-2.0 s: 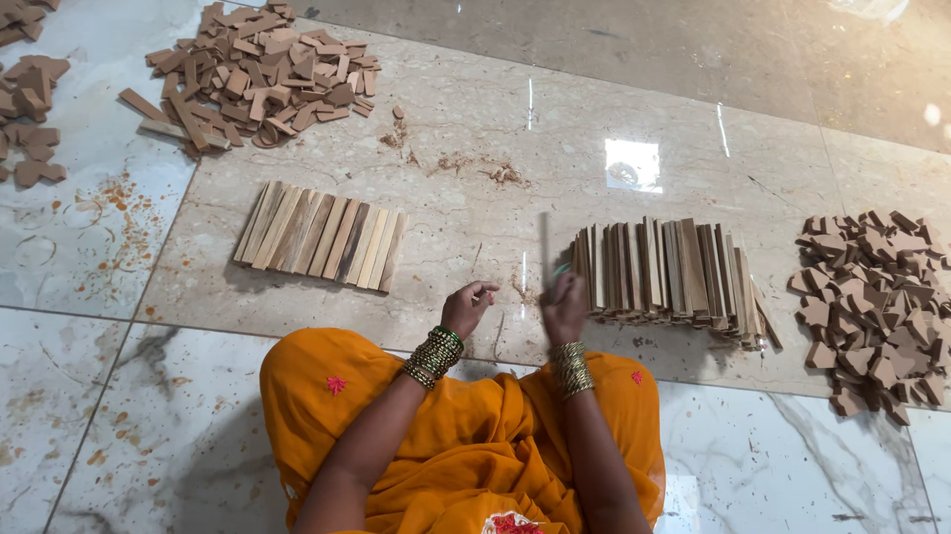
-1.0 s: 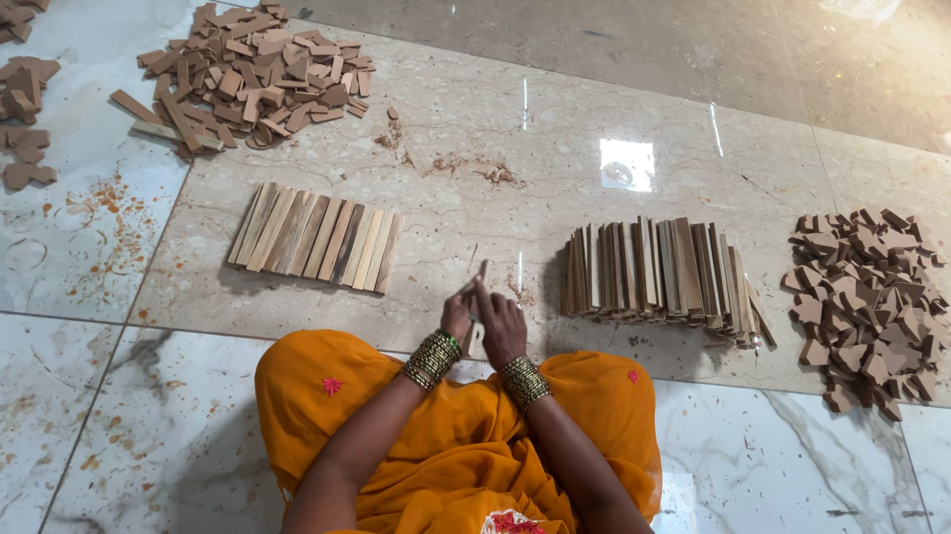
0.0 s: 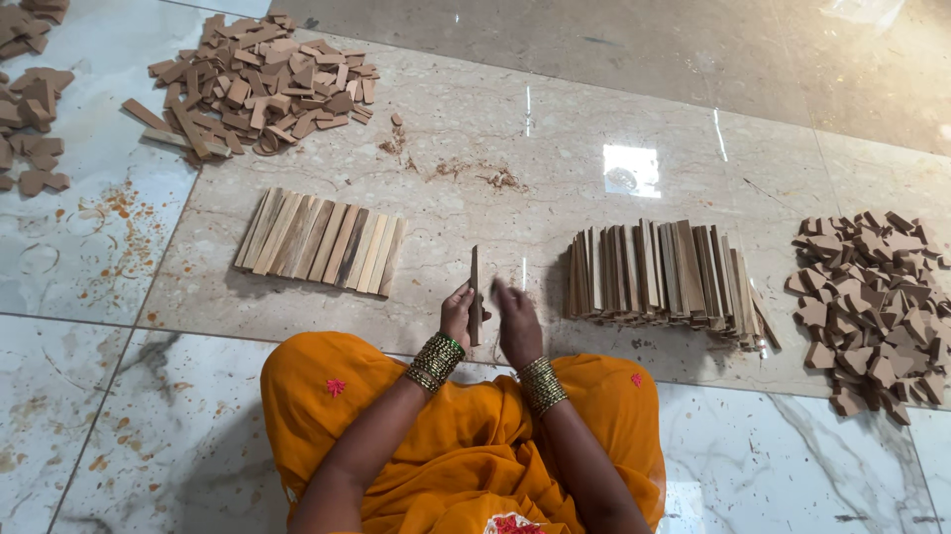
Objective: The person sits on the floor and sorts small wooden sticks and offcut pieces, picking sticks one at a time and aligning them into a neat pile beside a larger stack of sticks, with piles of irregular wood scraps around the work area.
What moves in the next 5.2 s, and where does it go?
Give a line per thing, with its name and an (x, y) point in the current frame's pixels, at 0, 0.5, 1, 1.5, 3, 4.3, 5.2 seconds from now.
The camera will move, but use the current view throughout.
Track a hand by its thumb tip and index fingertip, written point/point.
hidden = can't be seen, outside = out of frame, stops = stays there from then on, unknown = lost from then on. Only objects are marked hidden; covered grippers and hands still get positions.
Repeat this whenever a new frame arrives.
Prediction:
folded sandpaper: (498, 289) (551, 270) (537, 278) (533, 284) (530, 291) stops
flat wooden stick: (474, 294) (506, 321) (445, 251) (288, 231) (320, 236) (305, 233) (309, 234)
left hand: (476, 278)/(485, 265) (513, 308)/(523, 292) (453, 255)/(444, 233) (289, 224)/(284, 220) (336, 211)/(326, 211) (309, 223)/(302, 224) (319, 230)/(312, 228)
right hand: (508, 309)/(500, 273) (554, 283)/(553, 245) (536, 295)/(542, 251) (533, 299)/(534, 256) (530, 308)/(532, 268) stops

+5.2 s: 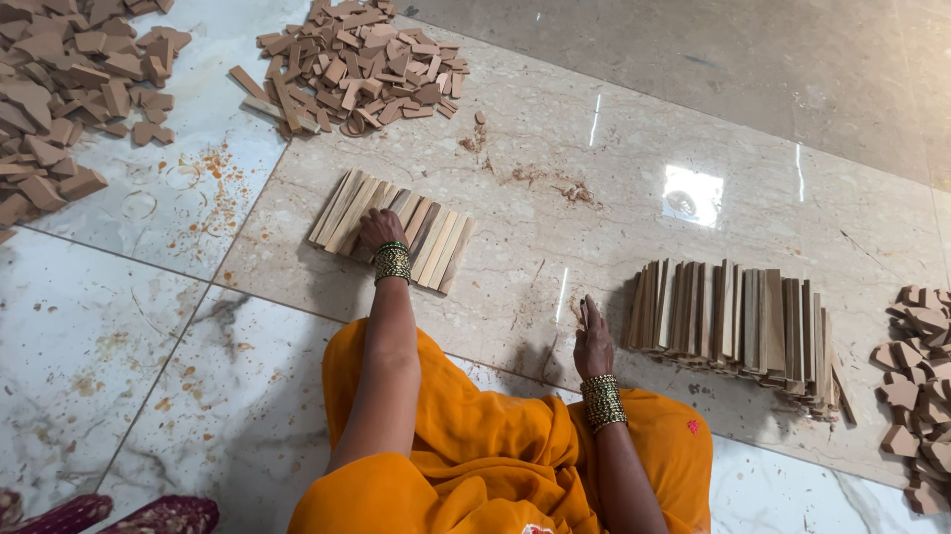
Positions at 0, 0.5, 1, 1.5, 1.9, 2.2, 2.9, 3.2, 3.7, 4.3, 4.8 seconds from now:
folded sandpaper: (584, 311) (582, 311) (582, 310) (623, 302) (710, 326) (728, 334) (735, 341) (735, 341) (738, 344) (766, 376) (617, 322)
thin wooden stick: hidden hidden hidden hidden hidden hidden hidden hidden hidden (746, 316) (569, 271)
thin wooden stick: hidden hidden hidden hidden hidden hidden hidden hidden hidden (749, 319) (559, 280)
thin wooden stick: hidden hidden hidden hidden hidden hidden hidden hidden hidden (752, 321) (559, 283)
left hand: (387, 214)/(381, 210) (387, 207)/(383, 205) (389, 211)/(382, 206) (407, 205)/(398, 192) (470, 254)/(470, 240) (516, 316)/(518, 302) (520, 314)/(523, 300) (520, 315)/(523, 302) (523, 316)/(526, 302) (525, 320)/(528, 306) (545, 303)/(542, 293)
right hand: (582, 329)/(590, 289) (582, 329)/(589, 289) (578, 326)/(591, 288) (615, 311)/(636, 294) (698, 333)/(730, 326) (717, 344)/(755, 337) (720, 358)/(759, 345) (715, 356)/(758, 346) (722, 354)/(760, 346) (757, 354)/(774, 362) (594, 302)/(607, 302)

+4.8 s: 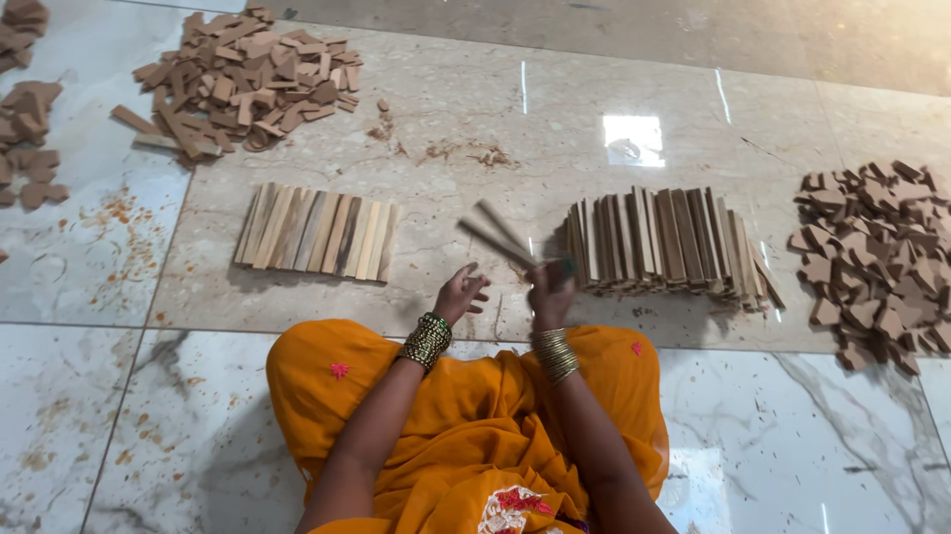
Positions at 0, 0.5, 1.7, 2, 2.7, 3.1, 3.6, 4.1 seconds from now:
folded sandpaper: (560, 273) (522, 275) (543, 261) (522, 261) (463, 293) (486, 276) (480, 282) (480, 286)
thin wooden stick: (505, 236) (459, 269) (490, 283) (476, 279) (470, 283) (475, 296) (472, 297) (483, 292)
thin wooden stick: (498, 246) (460, 270) (494, 284) (480, 279) (476, 285) (479, 299) (476, 299) (487, 294)
thin wooden stick: (498, 249) (463, 272) (497, 284) (483, 280) (481, 286) (482, 302) (479, 302) (491, 295)
left hand: (488, 272)/(485, 263) (479, 267)/(470, 262) (506, 301)/(500, 277) (489, 291)/(475, 279) (477, 315)/(463, 312) (477, 323)/(459, 300) (469, 312)/(459, 297) (471, 302)/(463, 297)
right hand: (534, 259)/(547, 256) (502, 276)/(515, 266) (549, 278)/(563, 232) (521, 269)/(532, 235) (480, 309)/(460, 269) (497, 284)/(482, 246) (488, 294)/(478, 256) (484, 300)/(480, 262)

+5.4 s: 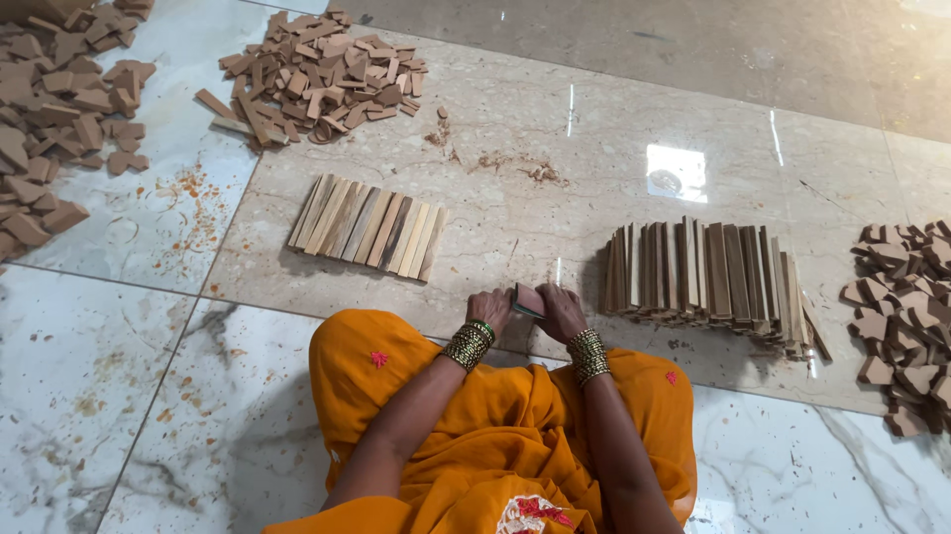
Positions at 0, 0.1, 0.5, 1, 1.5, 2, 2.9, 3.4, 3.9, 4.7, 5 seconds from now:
folded sandpaper: (529, 300) (534, 298) (535, 297) (534, 289) (531, 288) (593, 280) (533, 286) (540, 294) (521, 287) (535, 284) (527, 288)
thin wooden stick: (514, 304) (517, 304) (522, 307) (517, 271) (511, 278) (546, 305) (519, 293) (518, 292) (510, 297) stops
thin wooden stick: (516, 307) (518, 307) (525, 307) (520, 271) (513, 278) (550, 307) (522, 294) (521, 293) (512, 299) stops
thin wooden stick: (517, 309) (520, 309) (527, 306) (525, 269) (516, 278) (553, 309) (525, 294) (523, 293) (515, 301) stops
left hand: (510, 294)/(511, 288) (512, 298)/(515, 288) (501, 277)/(509, 265) (536, 275)/(544, 283) (525, 284)/(525, 280) (544, 332)/(545, 306) (538, 313)/(531, 294) stops
right hand: (527, 311)/(534, 284) (530, 318)/(538, 287) (523, 318)/(533, 288) (513, 295)/(530, 280) (530, 304)/(541, 259) (593, 283)/(614, 245) (521, 306)/(532, 266) (533, 294)/(544, 263) (530, 299)/(527, 260) (533, 294)/(535, 278) (530, 300)/(526, 280)

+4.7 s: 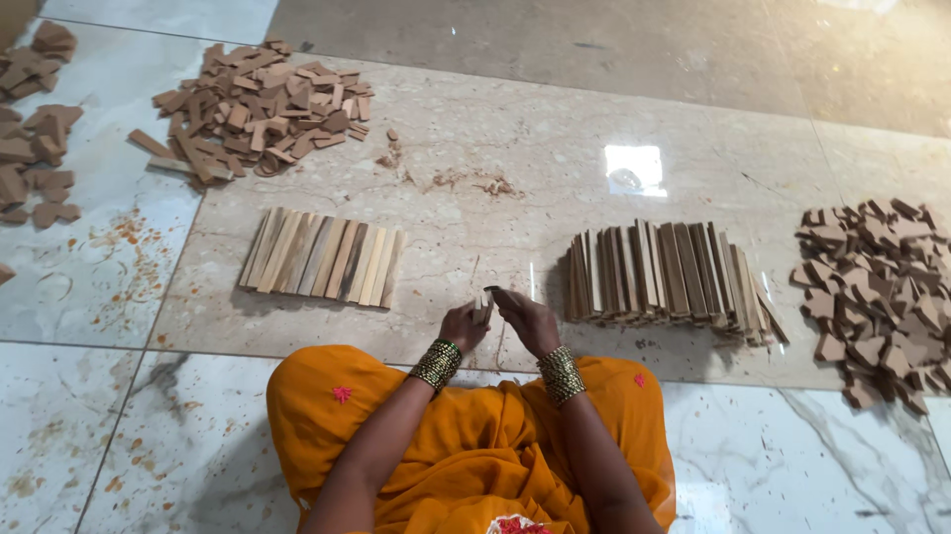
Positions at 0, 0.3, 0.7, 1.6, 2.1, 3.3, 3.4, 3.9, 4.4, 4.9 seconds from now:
folded sandpaper: (501, 297) (493, 301) (496, 302) (503, 308) (510, 303) (515, 320) (513, 320) (508, 308) (480, 316) (493, 302)
thin wooden stick: (480, 307) (477, 312) (479, 307) (475, 308) (417, 261) (319, 254) (318, 253) (325, 259) stops
thin wooden stick: (483, 307) (479, 313) (480, 307) (482, 301) (486, 289) (488, 308) (487, 308) (483, 294) (448, 295) (463, 303)
thin wooden stick: (486, 307) (483, 312) (484, 307) (488, 300) (493, 291) (491, 304) (488, 304) (486, 292) (462, 295) (471, 313)
left hand: (499, 318)/(490, 305) (500, 323)/(496, 309) (497, 316)/(484, 307) (499, 299)/(496, 297) (423, 246)/(421, 238) (330, 263)/(317, 257) (335, 264)/(315, 256) (404, 250)/(378, 244) (470, 303)/(462, 313) (463, 283)/(468, 300)
right hand: (500, 307)/(501, 290) (497, 313)/(491, 294) (486, 319)/(483, 283) (477, 315)/(482, 306) (483, 308)/(487, 297) (493, 330)/(499, 314) (492, 331)/(498, 315) (483, 315)/(490, 305) (459, 325)/(463, 314) (492, 310)/(495, 282)

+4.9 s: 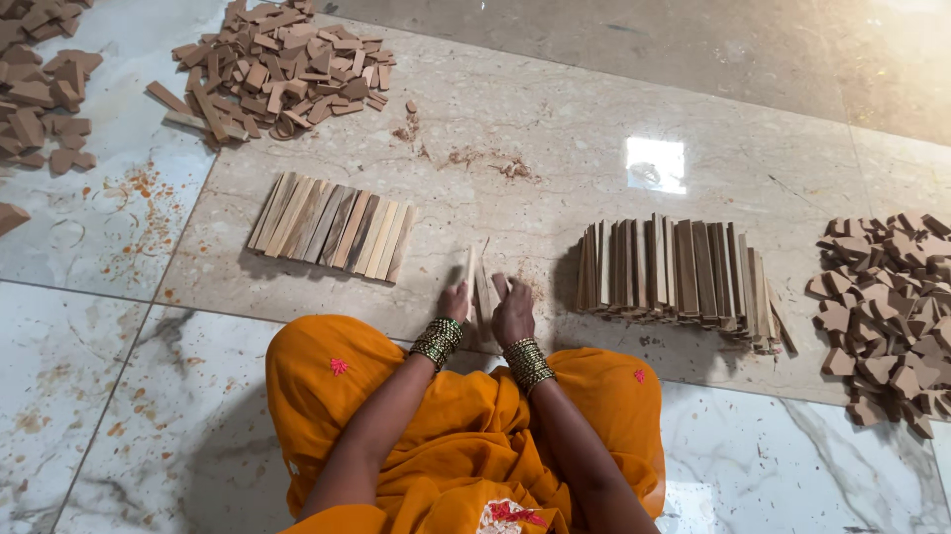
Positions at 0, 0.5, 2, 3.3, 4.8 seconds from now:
folded sandpaper: (501, 285) (532, 263) (494, 288) (499, 298) (491, 302)
thin wooden stick: (471, 283) (505, 314) (458, 242) (329, 216) (326, 226)
left hand: (473, 263)/(476, 281) (514, 293)/(524, 296) (464, 265)/(456, 236) (322, 230)/(317, 228) (383, 207)/(379, 203)
right hand: (499, 293)/(505, 265) (535, 273)/(539, 231) (482, 301)/(495, 268) (494, 309)/(499, 276) (490, 314)/(493, 284)

